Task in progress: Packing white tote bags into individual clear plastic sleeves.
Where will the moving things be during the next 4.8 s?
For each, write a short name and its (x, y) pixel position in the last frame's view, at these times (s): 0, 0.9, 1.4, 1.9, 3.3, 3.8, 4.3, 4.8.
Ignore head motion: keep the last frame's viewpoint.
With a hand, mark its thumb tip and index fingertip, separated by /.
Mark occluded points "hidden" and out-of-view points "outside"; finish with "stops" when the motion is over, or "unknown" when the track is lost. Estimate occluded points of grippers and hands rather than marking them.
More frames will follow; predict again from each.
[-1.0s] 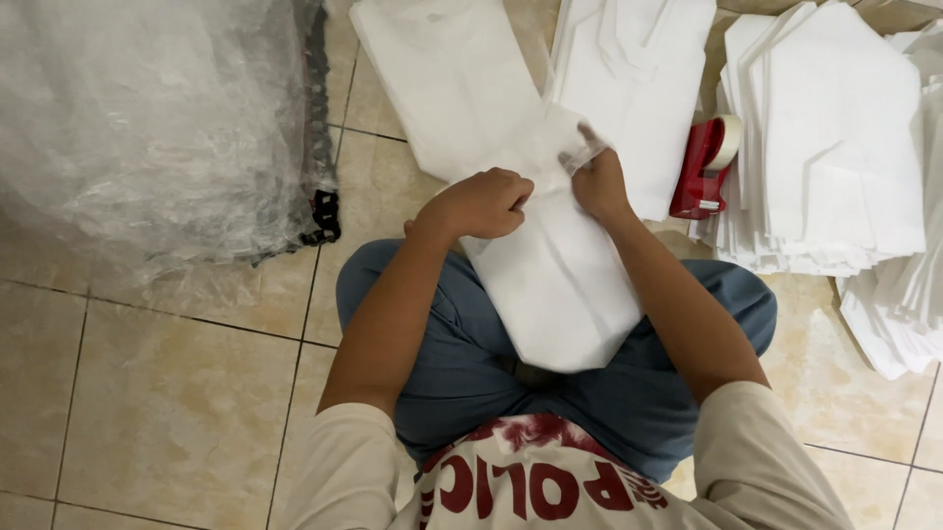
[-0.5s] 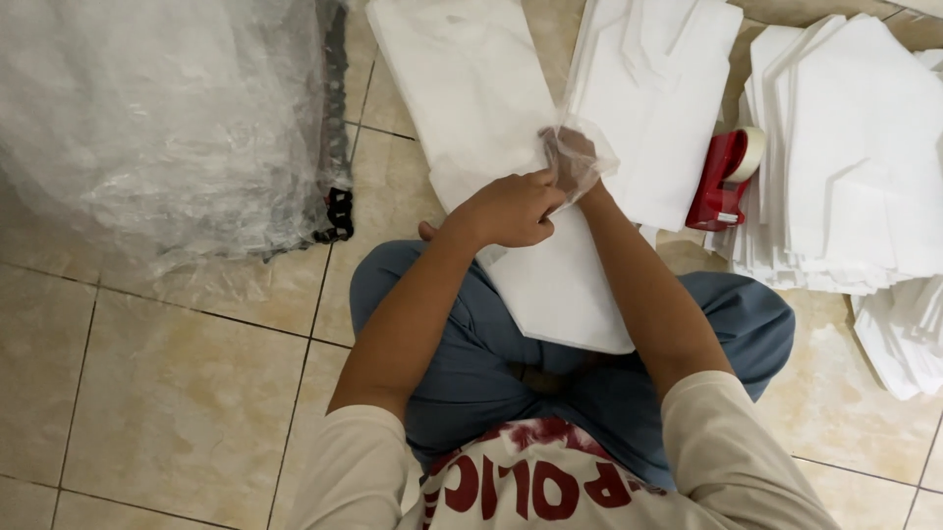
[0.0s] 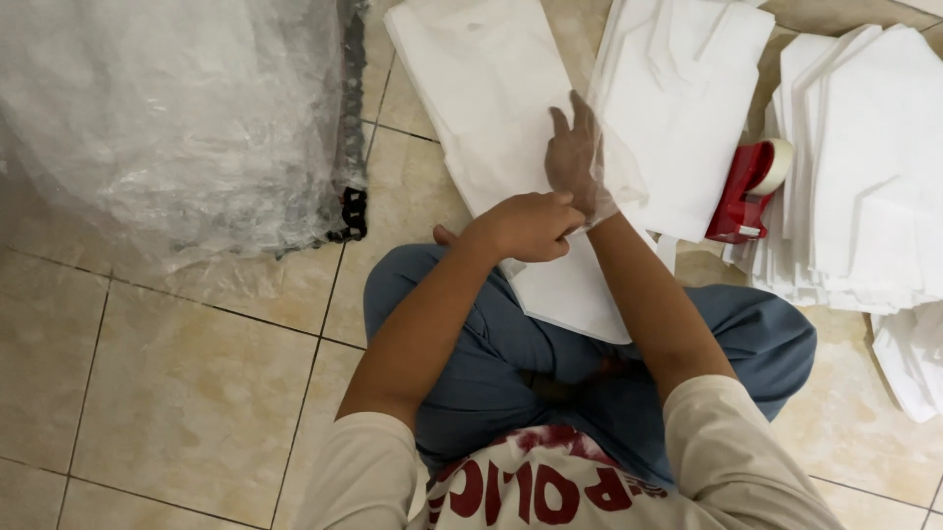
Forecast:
white tote bag: (536, 203) (516, 151) (510, 129) (498, 115) (498, 95) (487, 79) (485, 91) (485, 91)
clear plastic sleeve: (504, 115) (500, 107) (497, 102) (491, 96) (490, 83) (491, 93) (492, 101) (498, 118)
left hand: (561, 243)/(551, 245) (563, 239)/(565, 241) (570, 244)/(567, 240) (570, 231)/(584, 228) (553, 225)/(548, 232) (540, 238)/(533, 238) (528, 234)/(522, 234) (517, 229)/(505, 223)
right hand: (561, 140)/(555, 110) (466, 109)/(481, 68) (454, 94)/(468, 49) (441, 73)/(464, 32) (441, 74)/(463, 29) (471, 178)/(491, 131) (480, 192)/(494, 153) (680, 215)/(697, 208)

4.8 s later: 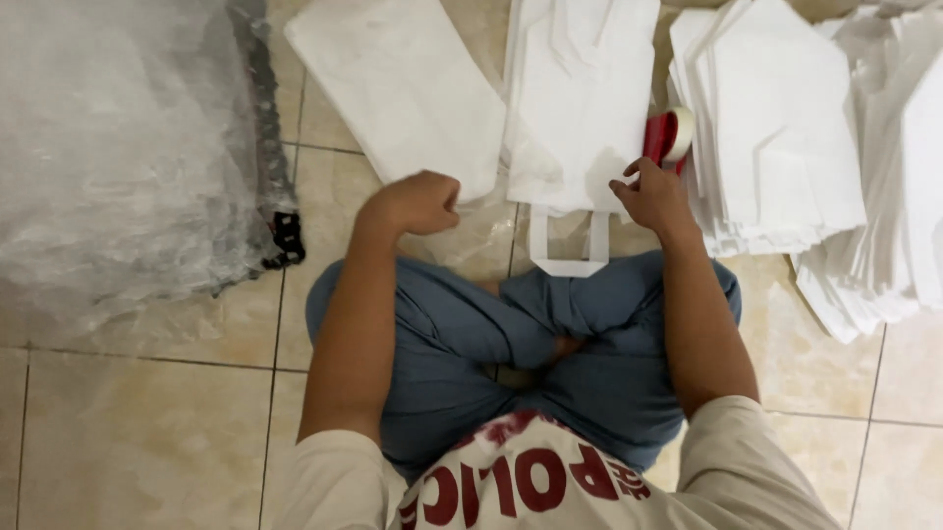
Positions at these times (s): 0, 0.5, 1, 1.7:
left hand: (453, 222)/(441, 218) (439, 213)/(422, 214) (438, 211)/(421, 210) (429, 207)/(423, 209)
right hand: (608, 187)/(623, 178) (602, 211)/(592, 167) (629, 177)/(620, 168) (609, 188)/(629, 163)

